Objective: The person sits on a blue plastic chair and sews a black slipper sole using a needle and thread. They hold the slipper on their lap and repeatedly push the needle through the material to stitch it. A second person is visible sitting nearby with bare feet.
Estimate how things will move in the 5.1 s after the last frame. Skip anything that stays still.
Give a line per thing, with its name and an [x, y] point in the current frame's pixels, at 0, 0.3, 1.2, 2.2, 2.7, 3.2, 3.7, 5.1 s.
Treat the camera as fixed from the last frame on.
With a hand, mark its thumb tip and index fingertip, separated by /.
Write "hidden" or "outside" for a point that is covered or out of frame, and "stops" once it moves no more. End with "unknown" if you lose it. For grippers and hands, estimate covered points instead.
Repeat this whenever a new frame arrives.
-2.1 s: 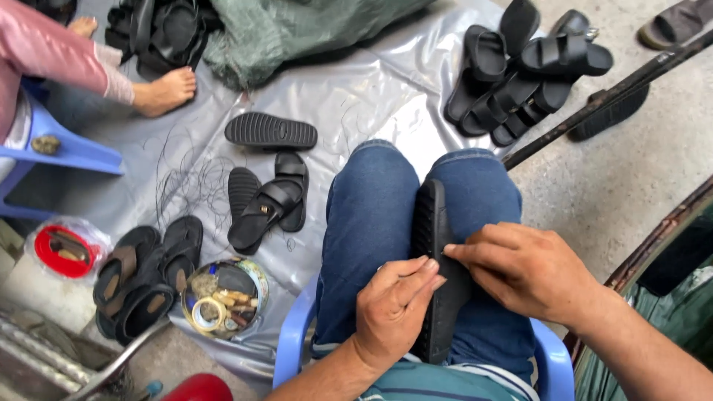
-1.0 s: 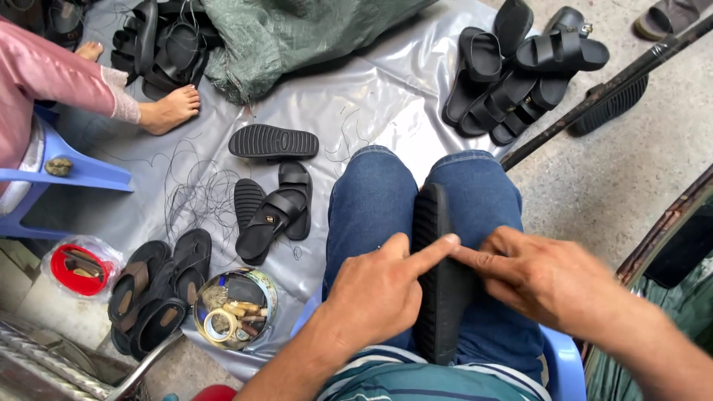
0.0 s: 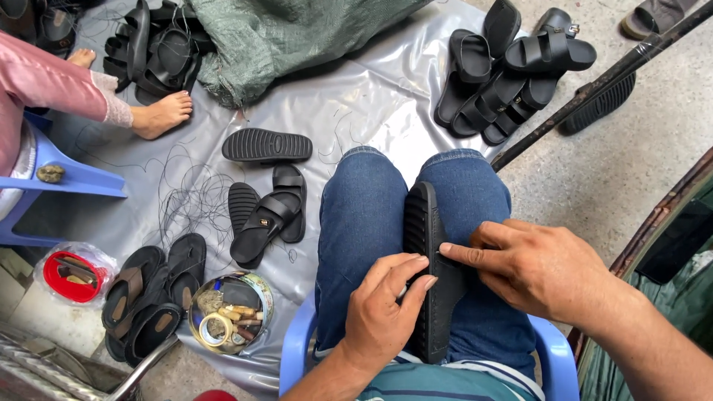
sewing awl needle: hidden hidden [422, 249] [482, 250] [459, 266] [464, 244] [452, 248] hidden
left hand: [430, 277]/[425, 259] [428, 279]/[426, 261] [413, 273]/[427, 264] [438, 261]/[442, 256] [422, 288]/[429, 284] [396, 278]/[405, 264] [415, 285]/[419, 246] [426, 278]/[421, 258]
right hand: [481, 271]/[441, 245] [469, 269]/[440, 247] [459, 265]/[437, 246] [481, 276]/[463, 233] [462, 281]/[462, 285] [464, 254]/[458, 243] [452, 246]/[442, 238] [467, 271]/[438, 242]

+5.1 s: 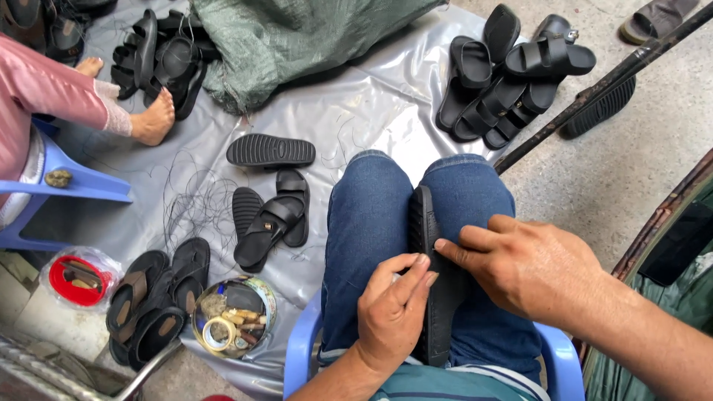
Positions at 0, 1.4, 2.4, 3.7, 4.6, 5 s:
sewing awl needle: hidden hidden hidden [457, 234] [440, 242] [436, 241]
left hand: [430, 276]/[425, 257] [411, 270]/[440, 229] [428, 289]/[437, 279] [299, 229]/[306, 232] [434, 272]/[421, 250] [432, 271]/[421, 251]
right hand: [470, 270]/[441, 242] [520, 266]/[474, 228] [532, 228]/[526, 233] [492, 267]/[459, 236] [487, 262]/[440, 240] [486, 260]/[438, 241]

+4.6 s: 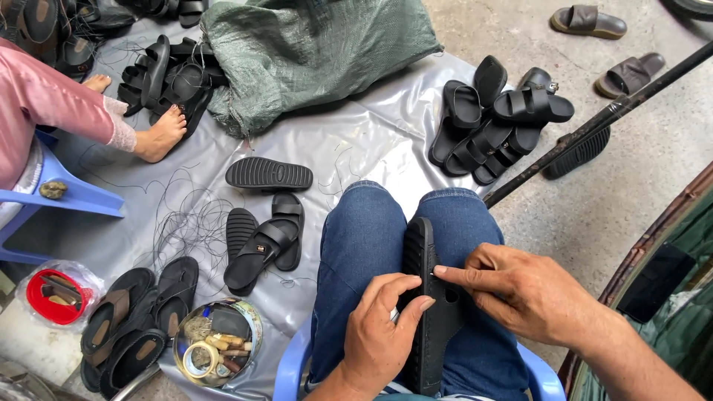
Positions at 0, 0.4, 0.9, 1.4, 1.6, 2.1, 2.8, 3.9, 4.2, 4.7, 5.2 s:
sewing awl needle: [433, 273] [430, 271] [426, 270] [422, 268] [421, 268] [416, 270] hidden [541, 257] [512, 260] [460, 266] [465, 260]
thin black thread: hidden hidden hidden hidden hidden hidden hidden [519, 282] [434, 297] hidden hidden
left hand: [427, 301]/[416, 279] [426, 300]/[416, 280] [428, 300]/[423, 282] [384, 299]/[392, 291] [377, 314]/[380, 315] [390, 317]/[395, 314] [414, 293]/[430, 249] [416, 310]/[421, 303] [393, 297]/[402, 266] [416, 325]/[413, 286] [326, 256]/[342, 275]
right hand: [477, 294]/[434, 271] [476, 292]/[432, 272] [462, 292]/[435, 269] [457, 290]/[439, 270] [456, 290]/[436, 272] [447, 288]/[430, 271] [509, 294]/[464, 259] [514, 272]/[515, 287] [474, 285]/[471, 251] [447, 268]/[436, 258] [477, 283]/[450, 253]

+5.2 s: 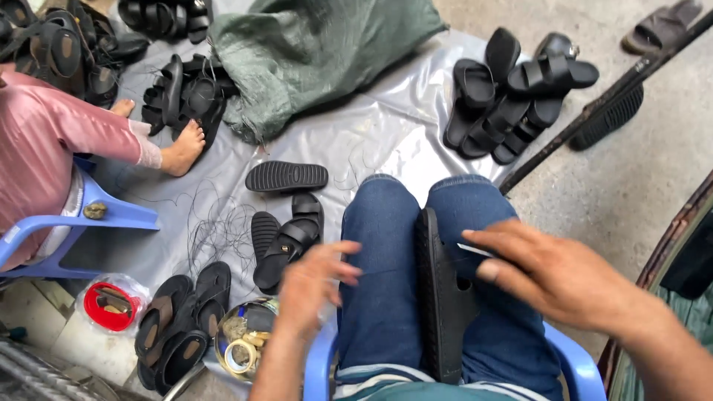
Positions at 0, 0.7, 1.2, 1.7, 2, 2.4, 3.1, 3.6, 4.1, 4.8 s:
black slipper: [443, 295] [440, 295] [442, 297] [436, 295] [427, 290] [432, 290] [443, 297] stops
sewing awl needle: [474, 250] [439, 257] [438, 260] [436, 262] [426, 254] hidden hidden [461, 265] [467, 265] [476, 264]
left hand: [337, 256]/[355, 272] [391, 265]/[373, 232] [437, 287]/[427, 267] [434, 289]/[424, 271] [397, 281]/[405, 269] [415, 270]/[422, 260] [461, 277]/[459, 241] [431, 286]/[434, 280] [411, 287]/[414, 254] [418, 280]/[431, 249]
right hand: [487, 271]/[459, 243] [479, 267]/[437, 252] [479, 280]/[447, 254] [463, 271]/[437, 256] [463, 272]/[443, 253] [460, 273]/[442, 252] [535, 270]/[484, 234] [456, 279]/[462, 270] [521, 241]/[514, 200] [462, 258]/[455, 251]

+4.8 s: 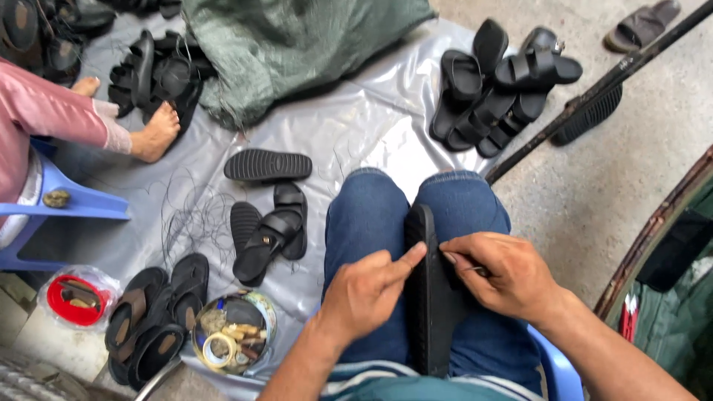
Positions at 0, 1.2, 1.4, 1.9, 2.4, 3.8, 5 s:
sewing awl needle: [466, 262] hidden hidden [431, 246] [426, 244] [496, 253] [465, 254]
left hand: [407, 278]/[421, 246] [427, 279]/[422, 258] [427, 278]/[424, 259] [427, 275]/[429, 258] [408, 266]/[414, 251] [427, 285]/[431, 278] [392, 273]/[405, 244]
right hand: [452, 256]/[444, 248] [470, 265]/[438, 241] [466, 268]/[440, 242] [468, 259]/[448, 244] [465, 262]/[442, 241] [473, 263]/[471, 264] [460, 272]/[449, 243]

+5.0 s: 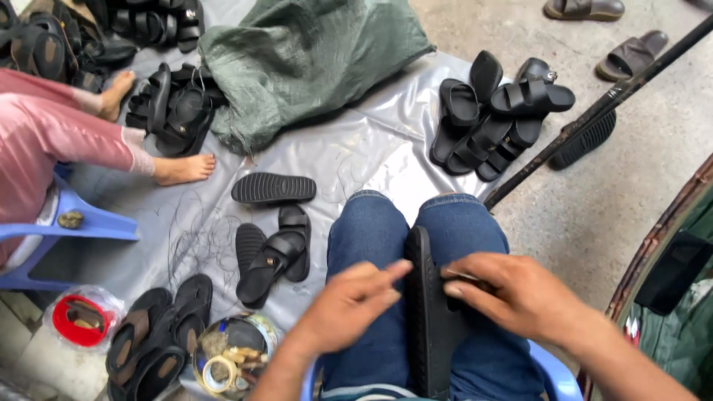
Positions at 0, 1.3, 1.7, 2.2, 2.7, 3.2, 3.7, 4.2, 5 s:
black slipper: [431, 312] [431, 306] [426, 299] [419, 302] [429, 302] [438, 311] stops
sewing awl needle: [459, 275] [435, 262] [423, 258] [427, 262] [428, 257] [440, 261] [451, 266] [456, 263] [465, 258]
left hand: [389, 294]/[401, 266] [435, 297]/[426, 272] [433, 289]/[426, 269] [408, 297]/[414, 294] [408, 281]/[435, 245] [457, 279]/[455, 254] [428, 296]/[433, 288] [404, 292]/[406, 261] [429, 300]/[418, 253]
right hand: [454, 293]/[443, 264] [471, 270]/[436, 260] [452, 268]/[443, 258] [468, 278]/[441, 257] [470, 281]/[439, 254] [518, 278]/[468, 244] [453, 282]/[465, 285] [483, 262]/[472, 237] [448, 263]/[447, 257]

